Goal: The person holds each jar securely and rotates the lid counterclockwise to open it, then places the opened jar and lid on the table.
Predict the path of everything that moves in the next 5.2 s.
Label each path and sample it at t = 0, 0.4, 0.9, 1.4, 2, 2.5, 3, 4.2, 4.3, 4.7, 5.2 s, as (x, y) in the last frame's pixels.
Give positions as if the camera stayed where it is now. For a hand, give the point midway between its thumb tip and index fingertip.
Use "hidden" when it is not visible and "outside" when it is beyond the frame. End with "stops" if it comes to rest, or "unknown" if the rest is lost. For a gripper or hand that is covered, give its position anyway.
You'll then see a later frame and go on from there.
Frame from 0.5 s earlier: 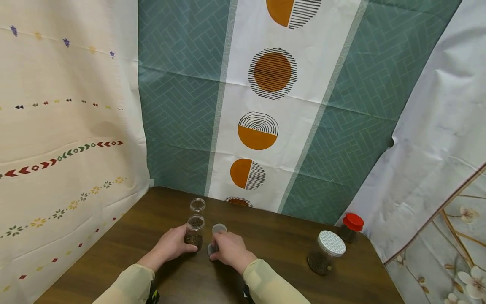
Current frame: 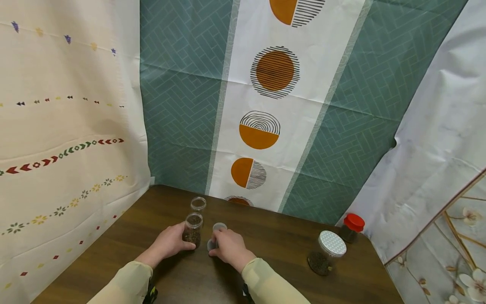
left hand: (193, 239) (192, 239) (190, 240) (186, 235) (192, 226) (207, 231) (225, 243) (242, 256) (243, 256) (245, 257) (249, 257)
right hand: (209, 249) (209, 250) (209, 251) (211, 250) (220, 245) (239, 250) (256, 258) (284, 263) (286, 260) (301, 253) (312, 253)

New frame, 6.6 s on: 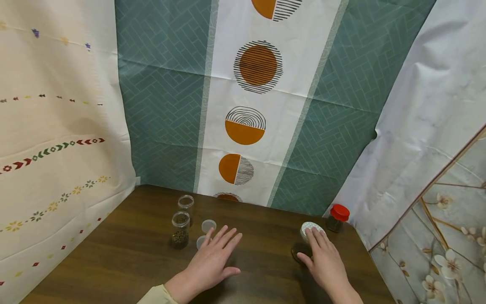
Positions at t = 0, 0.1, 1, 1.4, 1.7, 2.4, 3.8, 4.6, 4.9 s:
large clear jar with dark contents: (300, 249) (297, 249) (278, 252) (268, 254) (261, 256) (250, 261) (238, 263) (242, 271) (243, 269)
white patterned jar lid: (310, 230) (308, 230) (286, 230) (275, 231) (269, 233) (256, 236) (239, 244) (241, 247) (244, 246)
right hand: (300, 242) (299, 243) (277, 245) (266, 249) (260, 250) (248, 255) (234, 263) (237, 267) (239, 264)

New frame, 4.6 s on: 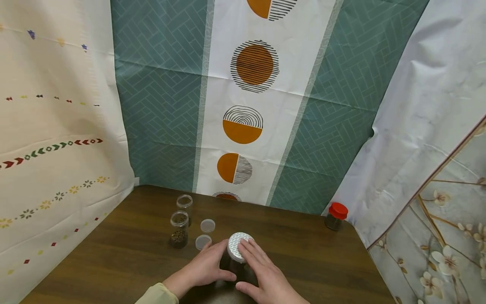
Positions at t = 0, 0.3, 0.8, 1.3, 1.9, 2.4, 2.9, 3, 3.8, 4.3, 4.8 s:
white patterned jar lid: (239, 245) (242, 245) (248, 242) (246, 242) (248, 245) (248, 244) (249, 244) (249, 244) (250, 246) stops
right hand: (235, 264) (238, 262) (244, 260) (243, 259) (245, 252) (243, 243) (243, 242) (243, 242) (243, 245) stops

